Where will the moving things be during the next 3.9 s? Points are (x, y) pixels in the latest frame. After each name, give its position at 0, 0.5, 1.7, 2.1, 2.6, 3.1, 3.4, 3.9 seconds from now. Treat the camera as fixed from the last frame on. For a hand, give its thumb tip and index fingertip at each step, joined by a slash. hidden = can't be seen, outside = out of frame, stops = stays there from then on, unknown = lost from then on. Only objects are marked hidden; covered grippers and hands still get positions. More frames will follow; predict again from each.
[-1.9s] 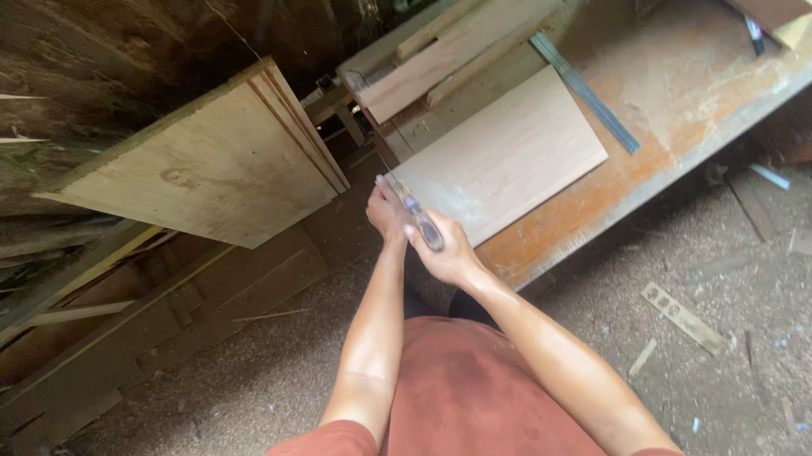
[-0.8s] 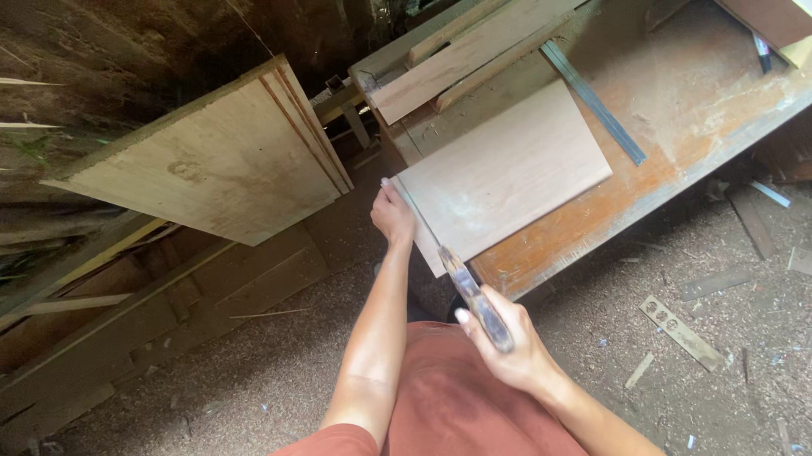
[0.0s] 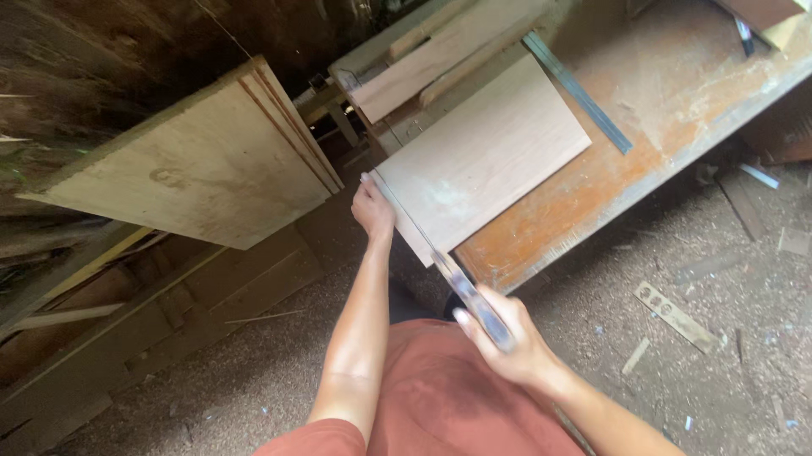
hand saw with wooden handle: (444, 262) (425, 238) (386, 189) (441, 260) (422, 233) (386, 181) (446, 270) (396, 215)
right hand: (465, 316)/(469, 313) (440, 285)/(450, 289) (395, 217)/(404, 221) (459, 310)/(470, 317) (435, 274)/(443, 278) (391, 212)/(400, 220) (462, 320)/(468, 322) (406, 249)/(410, 249)

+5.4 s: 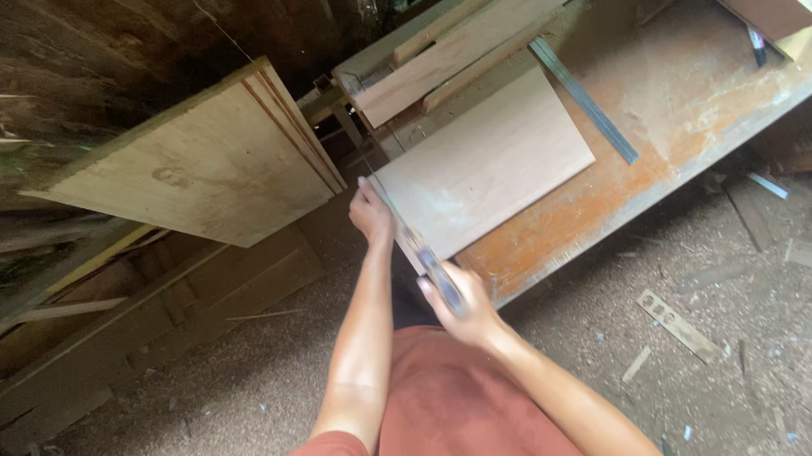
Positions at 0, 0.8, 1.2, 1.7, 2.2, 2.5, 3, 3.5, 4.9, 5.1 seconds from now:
hand saw with wooden handle: (416, 243) (436, 268) (390, 192) (431, 256) (444, 266) (409, 227) (455, 278) (393, 199) (383, 189) (426, 245)
right hand: (423, 282)/(433, 285) (452, 322)/(460, 325) (407, 228)/(414, 230) (443, 302)/(457, 309) (460, 322)/(468, 324) (429, 273)/(432, 272) (474, 331)/(481, 335) (405, 237)/(407, 234) (389, 215)/(399, 222) (443, 293)/(451, 295)

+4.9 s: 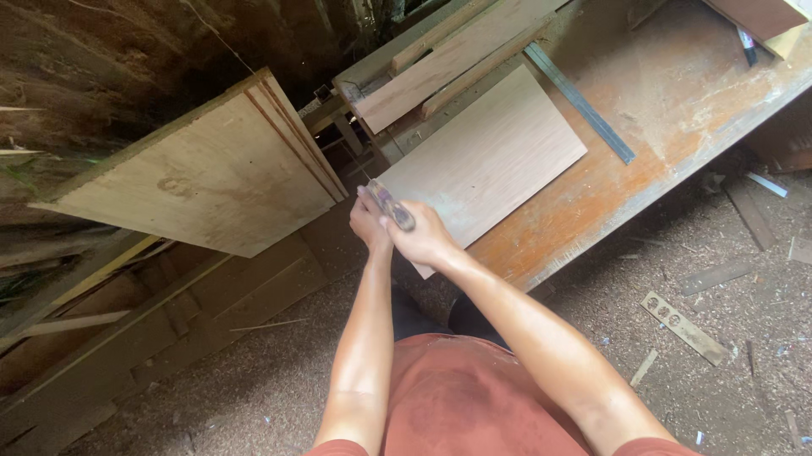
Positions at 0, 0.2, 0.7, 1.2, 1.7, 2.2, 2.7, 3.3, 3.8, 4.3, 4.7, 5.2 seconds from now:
hand saw with wooden handle: (378, 194) (421, 247) (384, 193) (427, 255) (392, 210) (380, 187) (434, 256) (430, 265) (380, 190) (411, 224) (426, 249) (379, 184)
right hand: (385, 219)/(395, 225) (439, 293)/(447, 295) (402, 227)/(406, 227) (443, 298)/(453, 302) (399, 245)/(406, 248) (392, 217)/(399, 220) (447, 300)/(461, 308) (450, 318)/(460, 322) (390, 222)/(397, 223) (424, 264)/(431, 264) (438, 293)/(448, 297) (388, 213)/(399, 217)

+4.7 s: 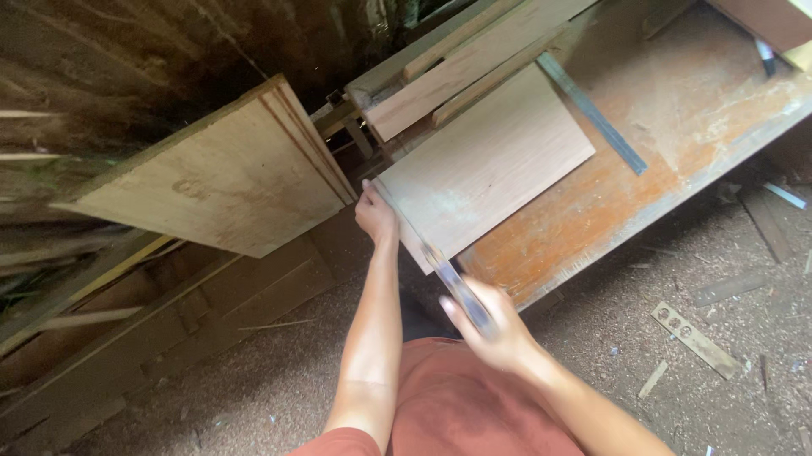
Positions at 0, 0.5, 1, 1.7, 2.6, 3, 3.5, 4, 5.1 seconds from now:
hand saw with wooden handle: (435, 258) (389, 193) (448, 266) (443, 262) (394, 196) (453, 278) (431, 251) (393, 195) (409, 198)
left hand: (365, 180)/(379, 191) (371, 183)/(389, 200) (371, 182)/(386, 197) (372, 187)/(387, 200) (378, 190)/(394, 200) (372, 184)/(386, 198) (370, 186)/(386, 201) (373, 186)/(386, 192) (387, 187)/(394, 201)
right hand: (447, 303)/(457, 307) (398, 221)/(409, 225) (466, 313)/(470, 313) (458, 305)/(467, 311) (406, 224)/(413, 223) (472, 331)/(478, 333) (444, 294)/(455, 301) (407, 227)/(413, 228) (423, 235)/(431, 235)

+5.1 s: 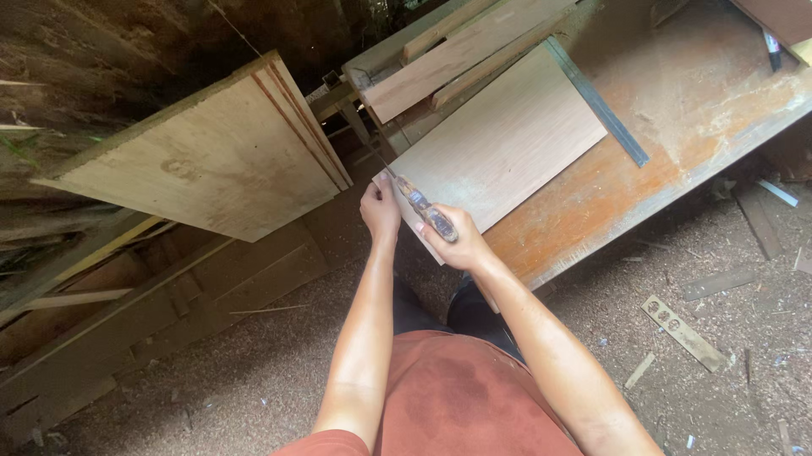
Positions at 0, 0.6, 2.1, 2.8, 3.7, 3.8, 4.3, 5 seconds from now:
left hand: (384, 175)/(391, 190) (393, 189)/(377, 186) (399, 188)/(384, 159) (385, 185)/(365, 169) (379, 170)/(394, 180) (378, 167)/(391, 173) (383, 167)/(395, 180) (374, 164)/(387, 175)
right hand: (419, 226)/(428, 226) (425, 229)/(436, 232) (428, 238)/(438, 239) (423, 236)/(435, 238) (407, 218)/(415, 219) (420, 227)/(427, 229) (421, 231)/(425, 233) (402, 216)/(405, 220)

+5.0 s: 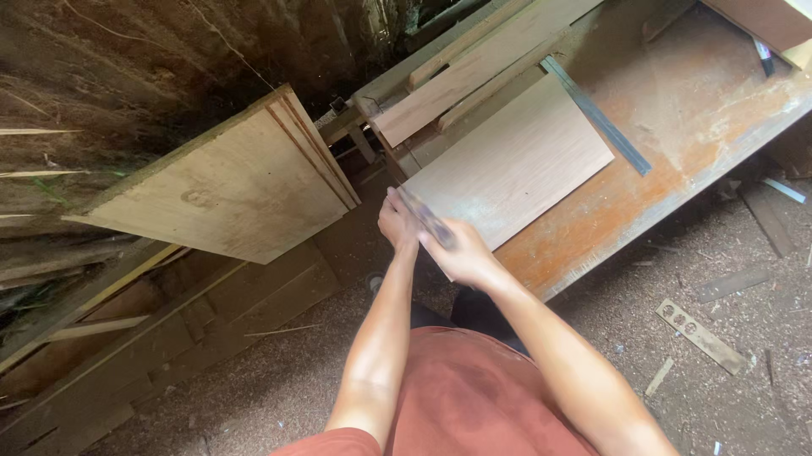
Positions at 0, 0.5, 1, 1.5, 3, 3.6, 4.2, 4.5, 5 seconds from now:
hand saw with wooden handle: (412, 204) (448, 241) (453, 259) (418, 211) (473, 277) (463, 261) (435, 235) (457, 257) (452, 242)
right hand: (424, 238)/(426, 242) (463, 285)/(472, 291) (467, 307)/(475, 308) (427, 246)/(435, 250) (496, 336)/(501, 338) (482, 313)/(495, 322) (450, 279)/(459, 285) (471, 303)/(488, 313) (469, 290)/(479, 294)

